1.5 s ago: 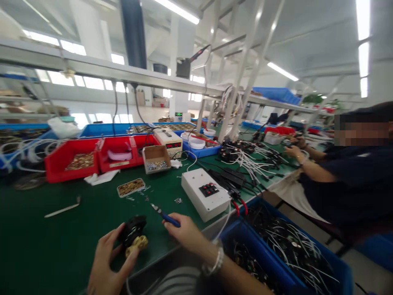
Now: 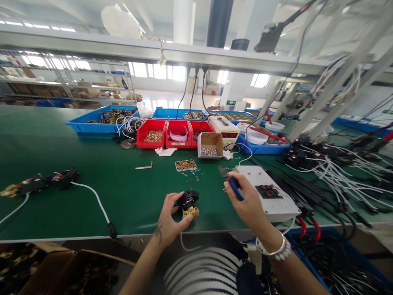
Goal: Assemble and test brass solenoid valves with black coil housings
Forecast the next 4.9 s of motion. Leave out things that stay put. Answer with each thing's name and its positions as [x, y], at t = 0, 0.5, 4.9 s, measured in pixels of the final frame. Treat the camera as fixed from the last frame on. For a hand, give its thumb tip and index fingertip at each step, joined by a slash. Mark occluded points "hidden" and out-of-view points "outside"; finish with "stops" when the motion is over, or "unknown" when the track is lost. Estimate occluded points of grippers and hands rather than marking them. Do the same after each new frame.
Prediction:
blue-handled cutting pliers: [232, 183] [238, 193] hidden
left hand: [189, 215]/[184, 195] [189, 215]/[184, 195] [199, 223]/[189, 192]
right hand: [225, 188]/[223, 182] [224, 190]/[220, 183] [196, 203]/[195, 203]

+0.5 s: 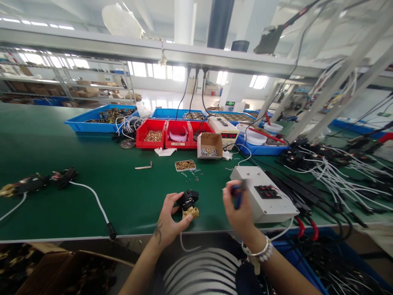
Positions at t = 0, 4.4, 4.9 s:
left hand: [189, 214]/[184, 195] [199, 223]/[189, 192] [195, 216]/[185, 189]
right hand: [224, 190]/[221, 183] [196, 203]/[195, 203] [207, 187]/[197, 184]

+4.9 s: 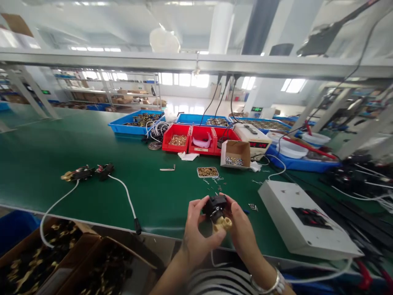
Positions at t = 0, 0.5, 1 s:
brass solenoid valve with black coil housing and white cable: [217, 211] [241, 223] [227, 216]
left hand: [220, 231]/[210, 199] [240, 245]/[228, 205] [229, 231]/[216, 204]
right hand: [235, 201]/[222, 195] [268, 202]/[241, 200] [245, 193]/[228, 190]

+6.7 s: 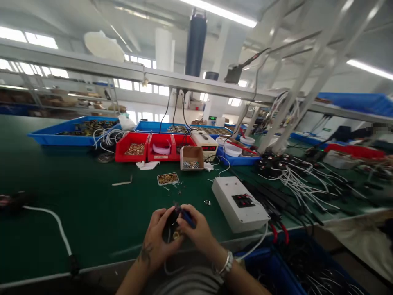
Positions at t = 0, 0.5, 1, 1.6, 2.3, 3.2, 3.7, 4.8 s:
brass solenoid valve with black coil housing and white cable: [174, 225] [173, 215] [171, 214] [172, 213] [172, 214] [171, 215] [171, 214] [173, 223]
blue-handled cutting pliers: [185, 216] [227, 202] [190, 215] [222, 192] [221, 193] [190, 216] [212, 193] hidden
left hand: [178, 230]/[173, 209] [173, 227]/[171, 215] [171, 225]/[168, 216] [173, 226]/[167, 219] [172, 226]/[166, 219] [171, 226]/[165, 204] [172, 226]/[166, 204] [174, 236]/[165, 209]
right hand: [178, 219]/[177, 209] [212, 204]/[213, 196] [199, 210]/[194, 205] [210, 197]/[208, 189] [209, 198]/[209, 189] [196, 210]/[193, 206] [202, 197]/[199, 193] [185, 217]/[185, 215]

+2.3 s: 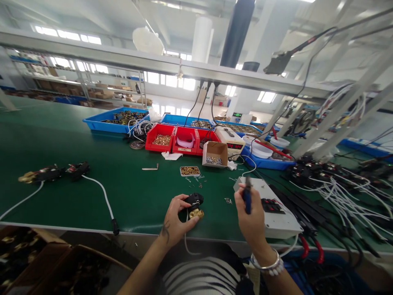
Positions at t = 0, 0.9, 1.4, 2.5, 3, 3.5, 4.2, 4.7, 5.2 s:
brass solenoid valve with black coil housing and white cable: [195, 206] [193, 207] [193, 206] [196, 214] [201, 228] [210, 235] [205, 245] [201, 254] [217, 234]
blue-handled cutting pliers: [247, 195] [212, 211] [237, 194] hidden [213, 206] stops
left hand: [194, 217]/[189, 209] [193, 216]/[188, 196] [194, 216]/[189, 195] [196, 227]/[190, 199] [203, 245]/[196, 204] [214, 246]/[213, 217] [236, 247]/[218, 201] [214, 257]/[185, 196] [247, 279]/[210, 207]
right hand: [235, 197]/[234, 189] [219, 207]/[215, 202] [226, 195]/[223, 191] [208, 211]/[208, 209] [215, 223]/[211, 227] [222, 230]/[220, 230] unknown

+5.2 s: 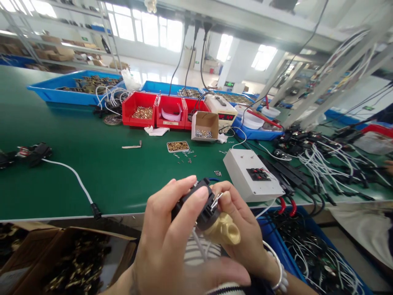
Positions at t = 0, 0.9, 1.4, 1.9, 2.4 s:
brass solenoid valve with black coil housing and white cable: [208, 213] [209, 221] [223, 210] [231, 211] [230, 212]
left hand: [242, 262]/[198, 185] [214, 232]/[197, 198] [221, 228]/[213, 189] [233, 232]/[211, 188] [228, 228]/[209, 189]
right hand: [225, 190]/[214, 200] [249, 195]/[225, 186] [267, 178]/[233, 181] [303, 192]/[247, 181] [305, 203]/[235, 181]

